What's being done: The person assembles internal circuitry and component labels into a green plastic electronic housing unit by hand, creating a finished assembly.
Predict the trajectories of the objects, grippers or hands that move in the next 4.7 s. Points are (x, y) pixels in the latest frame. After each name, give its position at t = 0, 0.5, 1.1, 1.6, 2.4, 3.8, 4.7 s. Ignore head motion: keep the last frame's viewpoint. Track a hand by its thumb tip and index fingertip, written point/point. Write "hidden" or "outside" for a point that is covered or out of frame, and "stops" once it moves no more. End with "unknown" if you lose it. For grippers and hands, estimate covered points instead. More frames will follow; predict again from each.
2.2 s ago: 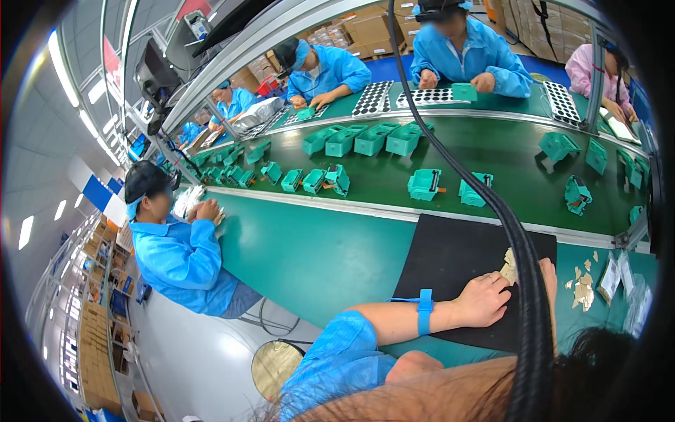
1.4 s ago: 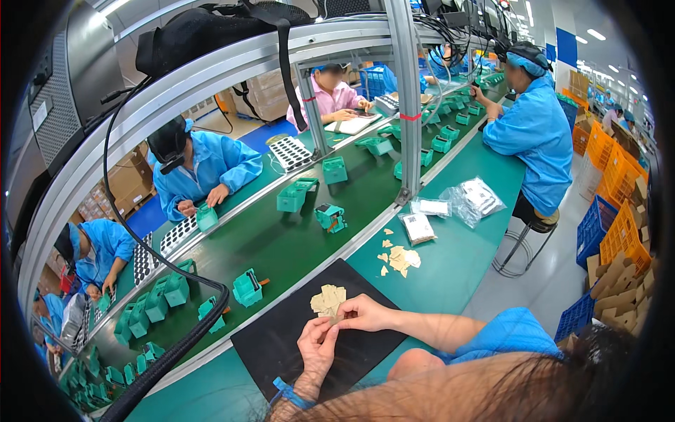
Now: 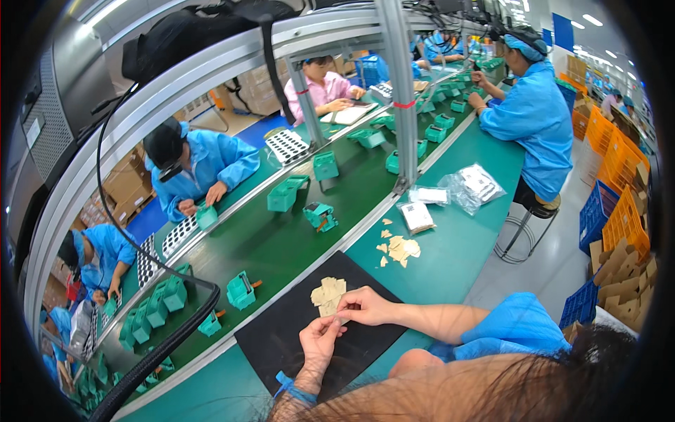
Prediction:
beige backing paper scrap: hidden (341, 309) (340, 311) (396, 238) hidden hidden hidden
right hand: (339, 316)/(341, 314) (347, 307)/(344, 304) (353, 321)/(353, 319) (393, 252)/(395, 249) (344, 316)/(347, 313) stops

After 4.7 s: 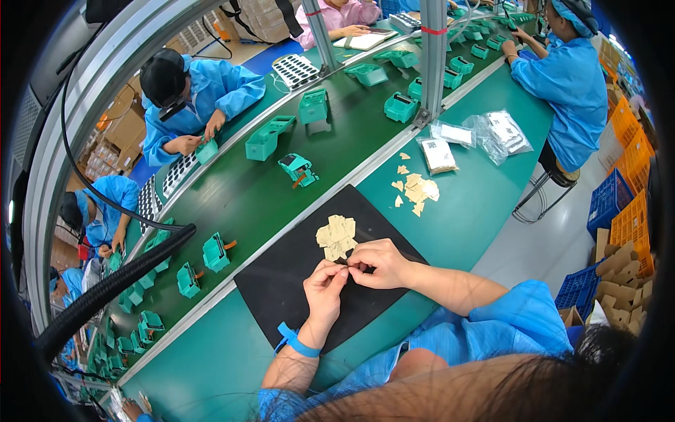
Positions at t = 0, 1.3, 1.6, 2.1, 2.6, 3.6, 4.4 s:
long green plastic housing shell: (313, 107) (313, 107) (313, 107) (278, 105) (187, 55) (232, 66) (229, 22)
right hand: (353, 271)/(354, 267) (403, 183)/(408, 167) (331, 146)/(340, 128) (307, 122)/(320, 95) (340, 175)/(305, 128) (339, 171)/(313, 119) (345, 138)/(309, 131)

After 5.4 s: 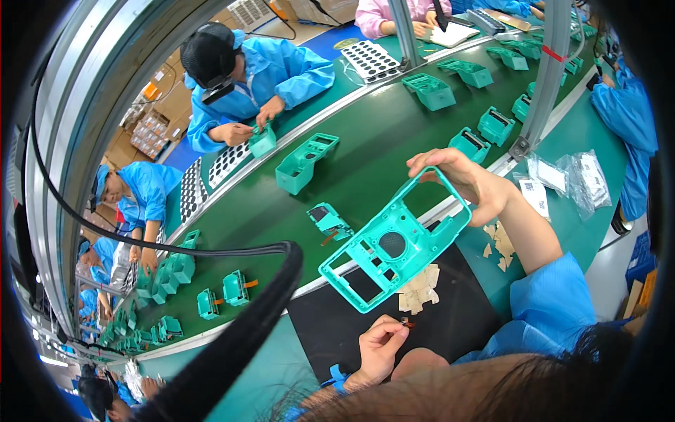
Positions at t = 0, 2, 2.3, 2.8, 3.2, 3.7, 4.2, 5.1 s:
long green plastic housing shell: (394, 242) hidden (406, 252) (409, 251) (413, 250) (413, 248) (346, 126) (347, 139)
small green module with roller and orange ribbon: (523, 108) (523, 108) (523, 108) (523, 108) (523, 108) (523, 108) (523, 108) (505, 122)

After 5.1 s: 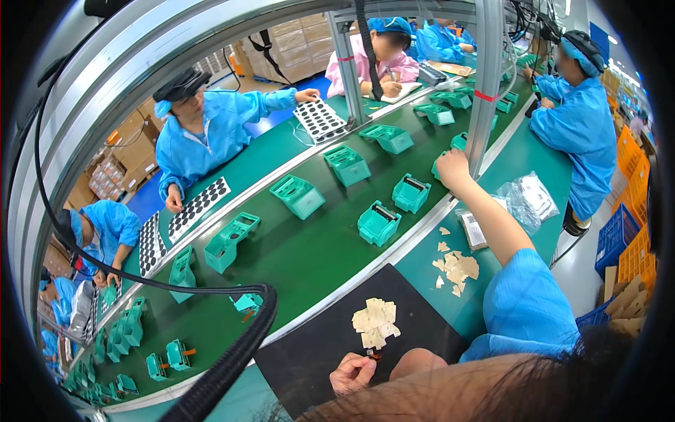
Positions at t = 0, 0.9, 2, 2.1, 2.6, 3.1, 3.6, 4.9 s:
small green module with roller and orange ribbon: (442, 168) (421, 366) (424, 357) (424, 358) (425, 358) (425, 357) (425, 357) (417, 358)
small black adhesive flex circuit: (372, 353) (404, 368) hidden hidden hidden hidden hidden (424, 360)
left hand: (374, 363)/(371, 359) (393, 371)/(383, 368) (425, 375)/(419, 351) (425, 375)/(419, 352) (426, 375)/(419, 352) (424, 373)/(421, 348) (424, 374)/(420, 350) (421, 372)/(419, 357)
right hand: (446, 168)/(444, 163) (412, 335)/(409, 328) (433, 337)/(437, 334) (432, 339)/(436, 336) (432, 342)/(438, 339) (433, 341)/(437, 338) (430, 340)/(435, 337) (437, 348)/(438, 339)

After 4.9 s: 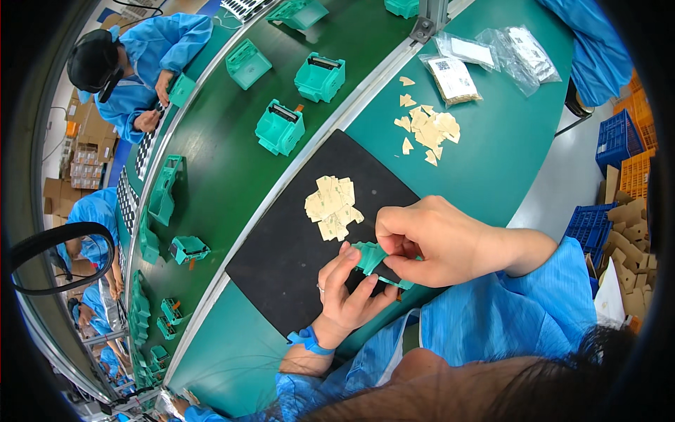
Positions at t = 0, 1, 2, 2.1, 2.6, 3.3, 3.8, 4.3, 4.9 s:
small green module with roller and orange ribbon: (380, 266) (372, 257) (377, 260) (377, 260) (378, 256) (351, 244) (324, 55) (301, 87) (301, 87)
left hand: (394, 278)/(376, 272) (385, 269)/(375, 263) (396, 282)/(374, 269) (396, 282)/(375, 269) (394, 280)/(364, 264) (383, 253)/(350, 234) (353, 232)/(331, 217) (330, 212)/(326, 206) (336, 211)/(332, 205)
right hand: (397, 261)/(398, 247) (391, 264)/(396, 256) (395, 251)/(391, 237) (397, 251)/(390, 237) (384, 255)/(389, 216) (374, 265)/(355, 223) (333, 62)/(330, 29) (358, 188)/(349, 173) (360, 197)/(357, 182)

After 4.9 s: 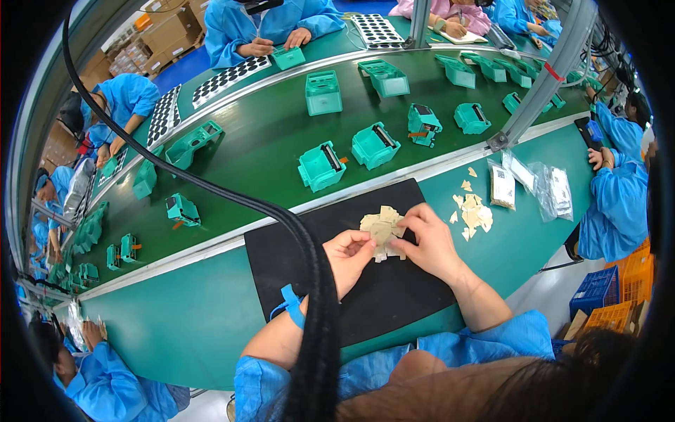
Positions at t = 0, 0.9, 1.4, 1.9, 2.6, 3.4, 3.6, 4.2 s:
small flex circuit with beige backing: (383, 237) (386, 237) (391, 247) (400, 248) (400, 253) hidden hidden (400, 245)
beige backing paper scrap: (382, 234) (412, 226) (427, 222) hidden hidden hidden hidden hidden
beige backing paper scrap: hidden hidden (395, 249) (403, 250) hidden hidden hidden (474, 201)
left hand: (372, 245)/(372, 237) (383, 245)/(385, 242) (379, 248)/(380, 245) (392, 255)/(393, 251) (395, 267)/(396, 262) (403, 257)/(405, 256) (407, 257)/(408, 258) (395, 251)/(395, 246)
right hand: (395, 244)/(400, 230) (395, 249)/(393, 241) (432, 221)/(433, 220) (408, 253)/(412, 248) (401, 264)/(405, 262) (407, 264)/(414, 255) (410, 259)/(414, 256) (477, 211)/(484, 203)

